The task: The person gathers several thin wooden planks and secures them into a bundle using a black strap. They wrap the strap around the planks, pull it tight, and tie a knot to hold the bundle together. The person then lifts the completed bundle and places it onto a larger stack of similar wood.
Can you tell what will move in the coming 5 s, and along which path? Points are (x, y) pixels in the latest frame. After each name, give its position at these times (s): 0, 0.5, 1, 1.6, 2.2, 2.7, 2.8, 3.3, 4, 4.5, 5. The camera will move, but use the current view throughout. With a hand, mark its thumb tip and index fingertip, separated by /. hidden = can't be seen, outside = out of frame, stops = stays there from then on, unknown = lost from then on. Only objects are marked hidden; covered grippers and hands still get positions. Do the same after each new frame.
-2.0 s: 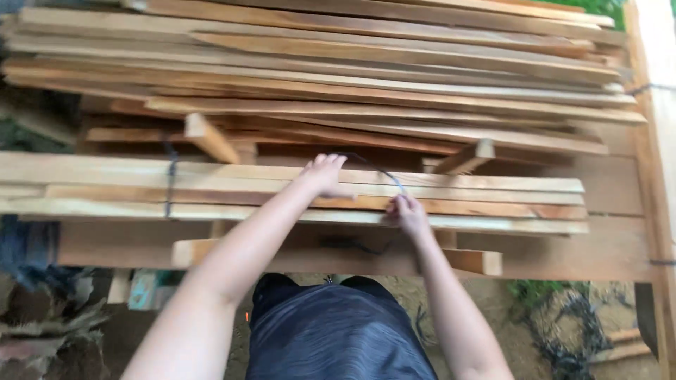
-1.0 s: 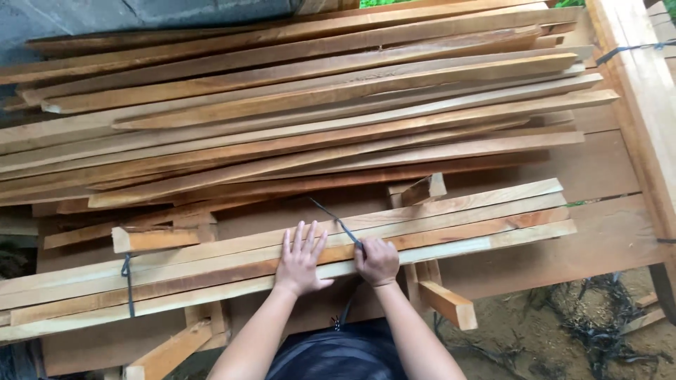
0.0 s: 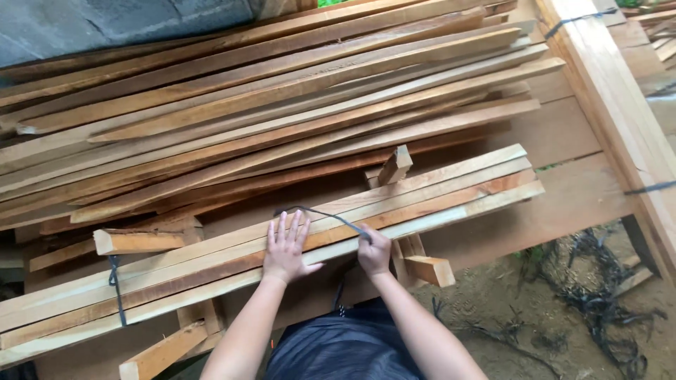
black strap: (354, 227) (372, 222) (376, 230) (383, 227) (382, 226) (382, 224) (382, 221) (387, 222) stops
left hand: (320, 268)/(309, 220) (337, 220)/(318, 206) (357, 217)/(337, 216) (357, 215)/(336, 218) (358, 212)/(336, 213) (354, 239)/(338, 199) (352, 263)/(339, 206) (347, 264)/(347, 215) (363, 232)/(352, 211) (364, 232)/(350, 220) (363, 245)/(353, 200)
right hand: (360, 231)/(356, 241) (379, 238)/(367, 260) (371, 242)/(359, 253) (377, 241)/(359, 255) (371, 236)/(366, 247) (372, 234)/(363, 243) (372, 232)/(365, 239) (378, 230)/(373, 234) (378, 235)/(365, 237) stops

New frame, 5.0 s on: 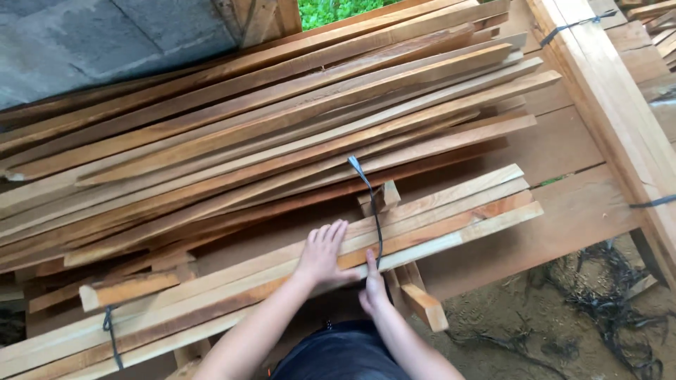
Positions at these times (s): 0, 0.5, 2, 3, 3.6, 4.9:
black strap: (380, 243) (380, 253) hidden (361, 332) (362, 327) (346, 252)
left hand: (356, 270)/(343, 223) (342, 284)/(334, 231) (325, 236)/(323, 233) (344, 236)/(330, 245) (341, 239)/(330, 247) (326, 218)/(325, 213)
right hand: (371, 253)/(362, 256) (362, 268)/(370, 275) (362, 302)/(363, 305) (357, 299)/(357, 284) (352, 290)/(354, 279) (354, 242)/(337, 242)

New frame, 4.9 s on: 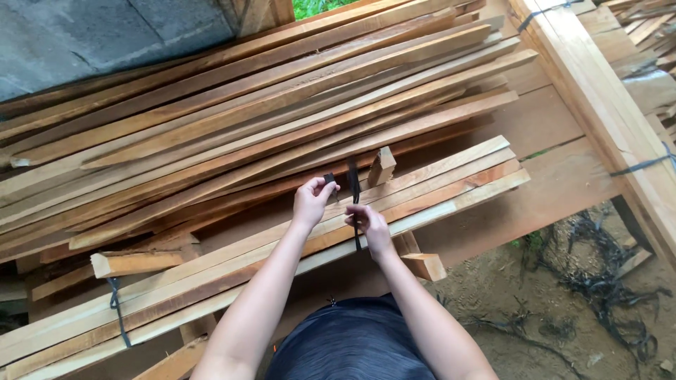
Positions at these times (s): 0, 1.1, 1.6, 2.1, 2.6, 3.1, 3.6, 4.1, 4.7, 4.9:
black strap: (356, 216) (340, 200) (353, 212) (354, 198) (350, 183) (338, 185) (338, 188) (345, 196) (344, 203) (342, 202)
left hand: (337, 184)/(336, 180) (340, 184)/(347, 192) (344, 217)/(349, 208) (343, 198)/(344, 196) (336, 189)/(338, 192) (326, 175)/(338, 187) (337, 181)/(343, 187) (349, 199)/(349, 201) stops
right hand: (364, 206)/(348, 208) (340, 210)/(338, 209) (349, 214)/(345, 206) (353, 211)/(347, 202) (350, 190)/(343, 182) (339, 192)/(334, 191) (345, 193)/(339, 196) (354, 194)/(349, 194) (352, 210)/(346, 209) (348, 208)/(344, 200)

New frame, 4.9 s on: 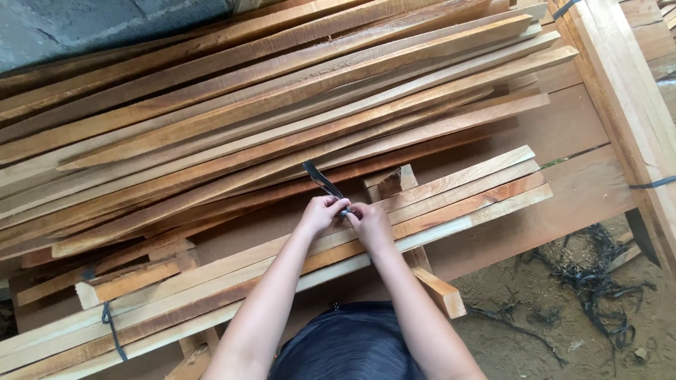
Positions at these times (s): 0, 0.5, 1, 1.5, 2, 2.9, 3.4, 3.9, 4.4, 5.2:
black strap: (344, 209) (342, 201) (346, 210) (349, 211) (348, 212) (351, 218) (350, 214) (350, 218) (352, 208) (352, 222)
left hand: (350, 203)/(348, 207) (340, 188)/(345, 198) (344, 192)/(347, 203) (347, 198)/(354, 208) (342, 192)/(349, 200) (354, 205)/(353, 215) (345, 195)/(352, 206) (343, 193)/(350, 203) (358, 217)/(355, 215) (352, 212)/(351, 212)
right hand: (351, 218)/(347, 209) (346, 210)/(345, 216) (349, 231)/(349, 233) (350, 229)/(351, 230) (351, 224)/(349, 227) (350, 226)/(350, 229) (350, 228)/(352, 235) (348, 228)/(351, 236) (348, 226)/(353, 236) (350, 236)/(355, 221)

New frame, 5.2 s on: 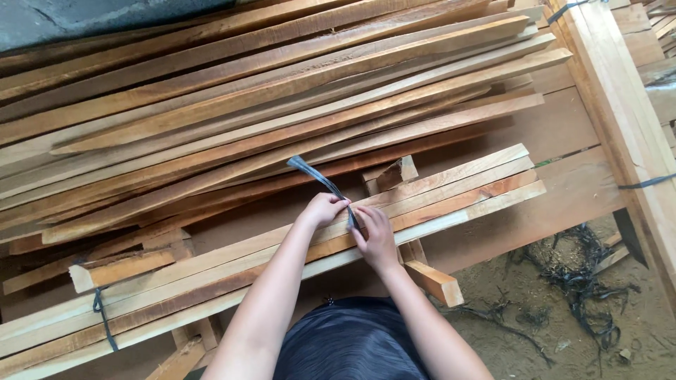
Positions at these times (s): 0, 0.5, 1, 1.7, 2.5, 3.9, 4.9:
black strap: (350, 213) (347, 202) (346, 196) (344, 205) (344, 193) (353, 212) (353, 197)
left hand: (350, 205)/(348, 205) (349, 198)/(348, 206) (343, 189)/(351, 198) (338, 188)/(346, 196) (341, 189)/(341, 200) (342, 195)/(343, 201) (348, 203)/(346, 200)
right hand: (348, 226)/(353, 211) (348, 206)/(348, 205) (349, 199)/(345, 212) (339, 217)/(342, 222) (341, 197)/(342, 200) (347, 199)/(345, 202) (346, 202)/(358, 197)

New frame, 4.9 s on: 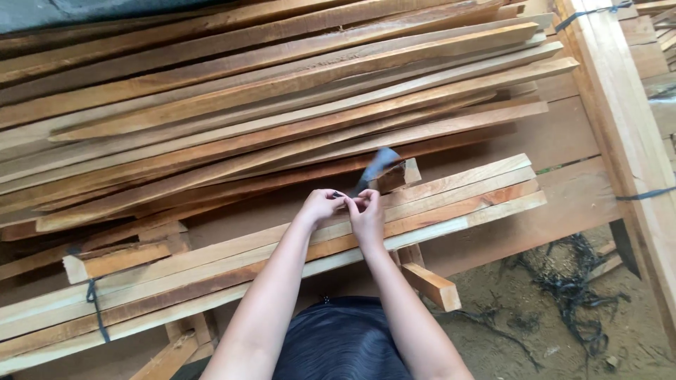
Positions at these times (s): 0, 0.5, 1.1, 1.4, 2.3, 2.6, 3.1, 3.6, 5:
black strap: (354, 196) (353, 195) (354, 204) (349, 205) (347, 203) (347, 203) (346, 211) (349, 207) (356, 219)
left hand: (348, 202)/(346, 198) (349, 203)/(348, 200) (350, 201)/(347, 203) (348, 200)/(346, 200) (348, 194)/(348, 201) (349, 191)/(349, 198) (345, 186)/(347, 195) (352, 183)/(353, 190) (344, 204)/(344, 198)
right hand: (346, 200)/(359, 197) (351, 206)/(350, 197) (351, 204)/(349, 210) (345, 203)/(346, 212) (351, 209)/(354, 211) (348, 214)/(352, 221) (346, 224)/(353, 232) (349, 206)/(359, 197) (354, 173)/(352, 175)

